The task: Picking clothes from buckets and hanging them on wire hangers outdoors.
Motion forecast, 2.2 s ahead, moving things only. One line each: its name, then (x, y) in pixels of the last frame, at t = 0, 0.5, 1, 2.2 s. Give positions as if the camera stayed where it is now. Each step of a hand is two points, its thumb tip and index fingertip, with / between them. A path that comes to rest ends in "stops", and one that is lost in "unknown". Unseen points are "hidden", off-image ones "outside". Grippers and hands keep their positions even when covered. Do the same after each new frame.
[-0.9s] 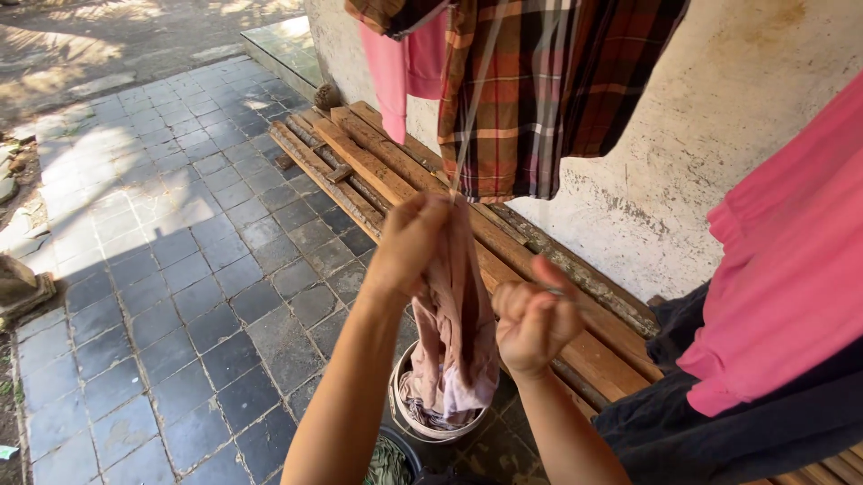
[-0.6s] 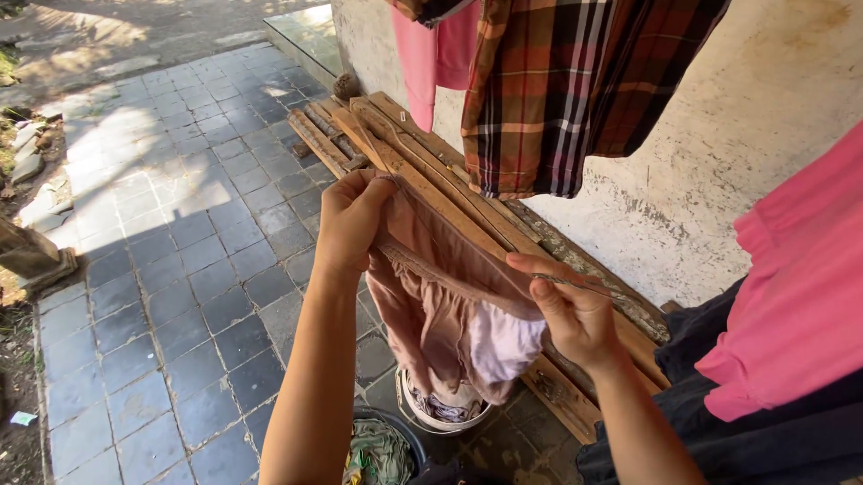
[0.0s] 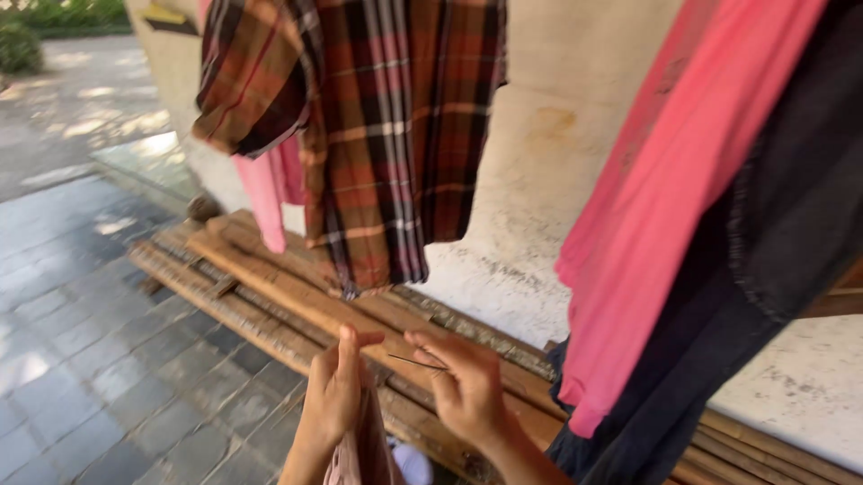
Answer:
dusty pink shorts: (369, 451) (413, 380) (442, 376) (378, 368)
thin wire hanger: (402, 357) (404, 329) (565, 253) hidden
left hand: (355, 331)/(382, 340) (385, 294)/(395, 303) (441, 306)/(432, 292) (397, 371)/(381, 328)
right hand: (426, 350)/(417, 337) (500, 413)/(490, 416) (600, 375)/(565, 331) outside

